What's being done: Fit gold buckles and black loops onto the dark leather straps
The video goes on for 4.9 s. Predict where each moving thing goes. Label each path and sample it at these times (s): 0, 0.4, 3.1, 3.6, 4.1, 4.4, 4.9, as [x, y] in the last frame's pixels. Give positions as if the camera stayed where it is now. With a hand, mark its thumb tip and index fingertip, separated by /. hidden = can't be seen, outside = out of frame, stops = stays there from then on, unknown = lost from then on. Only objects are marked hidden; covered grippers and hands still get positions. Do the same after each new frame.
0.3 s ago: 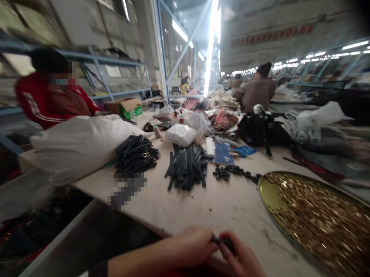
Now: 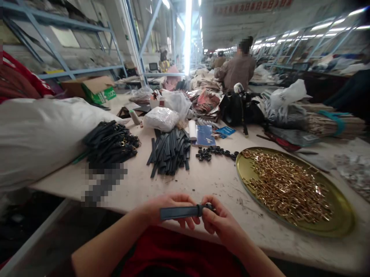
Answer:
dark leather strap with gold buckle: [184, 212] [177, 213] [199, 209] [196, 191] [195, 192] [194, 192] [192, 188]
dark leather strap: hidden hidden hidden hidden hidden [167, 163] [179, 173]
left hand: [194, 203]/[196, 213] [195, 210]/[191, 213] [198, 213]/[195, 213] [179, 157]/[175, 152] [173, 153]/[171, 151] [171, 159]/[167, 159] [182, 181]/[182, 184]

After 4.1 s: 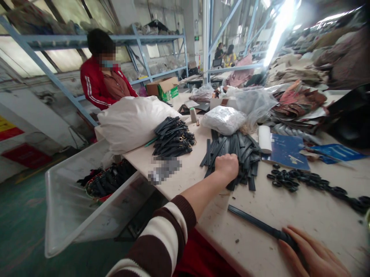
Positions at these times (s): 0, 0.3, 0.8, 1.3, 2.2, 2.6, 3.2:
dark leather strap: hidden [227, 173] [254, 197] [260, 274] [252, 248] outside [265, 257]
small black loop: hidden hidden hidden hidden [301, 196] [315, 253] [294, 259]
left hand: [238, 163]/[234, 160] [235, 170]/[228, 168] [260, 212]/[255, 213] [287, 268]/outside [271, 234]/[278, 234] [287, 269]/[296, 271] [272, 264]/[271, 273]

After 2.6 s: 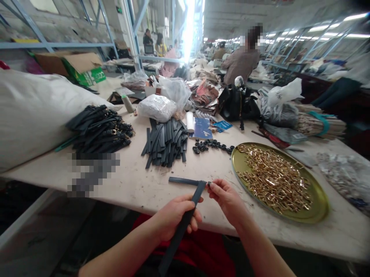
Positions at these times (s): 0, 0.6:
dark leather strap: [183, 227] [187, 204]
small black loop: [209, 185] [201, 195]
left hand: [196, 204]/[202, 202] [190, 206]/[192, 212]
right hand: [211, 184]/[211, 184] [204, 194]/[201, 190]

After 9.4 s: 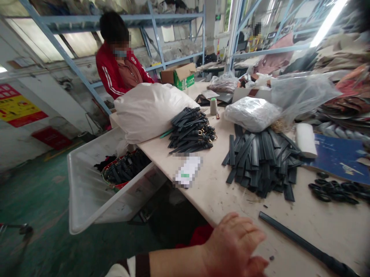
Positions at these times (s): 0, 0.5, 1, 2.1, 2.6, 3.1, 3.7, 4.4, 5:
dark leather strap: hidden hidden outside outside outside outside outside [330, 260] outside
small black loop: hidden hidden hidden hidden hidden hidden hidden [365, 194] outside
left hand: [275, 274]/[268, 241] outside outside outside outside outside outside [347, 263]/[333, 269] outside

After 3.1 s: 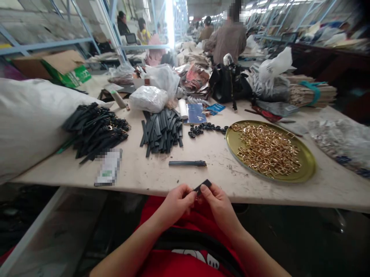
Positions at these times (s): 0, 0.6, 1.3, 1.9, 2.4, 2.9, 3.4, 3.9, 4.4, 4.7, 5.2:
dark leather strap: [195, 192] [189, 173] [185, 165] [182, 174] [185, 178] [186, 173] [186, 189] [192, 205] [196, 204] [196, 197] [192, 181]
gold buckle: [197, 195] [190, 176] hidden hidden [193, 178] [191, 176] [202, 180] [205, 198] [210, 200] [211, 200] hidden
small black loop: hidden hidden [201, 131] [195, 166] [197, 173] [194, 177] [195, 186] [199, 203] [202, 204] [200, 199] [200, 181]
left hand: [198, 192]/[193, 199] [194, 173]/[193, 174] [188, 162]/[187, 168] [186, 170]/[188, 174] [184, 180]/[191, 177] [187, 175]/[186, 169] [188, 194]/[192, 195] [196, 211]/[201, 205] [198, 207]/[202, 198] [198, 200]/[196, 214] [196, 180]/[192, 185]
right hand: [201, 189]/[199, 196] [199, 159]/[197, 172] [201, 131]/[200, 132] [196, 162]/[197, 167] [191, 173]/[191, 173] unknown

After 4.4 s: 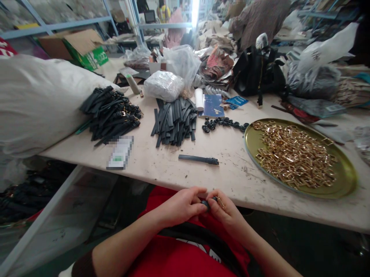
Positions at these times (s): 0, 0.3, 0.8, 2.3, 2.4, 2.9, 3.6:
dark leather strap: [204, 204] [205, 197] [201, 178] [199, 158] stops
dark leather strap: hidden hidden hidden [178, 183] [179, 176] [183, 167] [198, 173]
gold buckle: [218, 200] [220, 201] hidden [217, 167] [217, 167] [217, 167] hidden
small black loop: [209, 203] [208, 198] [209, 179] [212, 165] [212, 165] [212, 165] hidden
small black loop: hidden hidden hidden hidden hidden [214, 130] [212, 164]
left hand: [206, 208]/[211, 198] [207, 200]/[203, 214] [206, 178]/[201, 182] [189, 157]/[190, 160] [190, 156]/[192, 154] [192, 153]/[197, 148] [201, 173]/[203, 180]
right hand: [209, 200]/[207, 203] [211, 196]/[204, 193] [215, 173]/[209, 172] [201, 188]/[193, 180] [212, 154]/[207, 148] [212, 130]/[211, 131] [215, 163]/[207, 164]

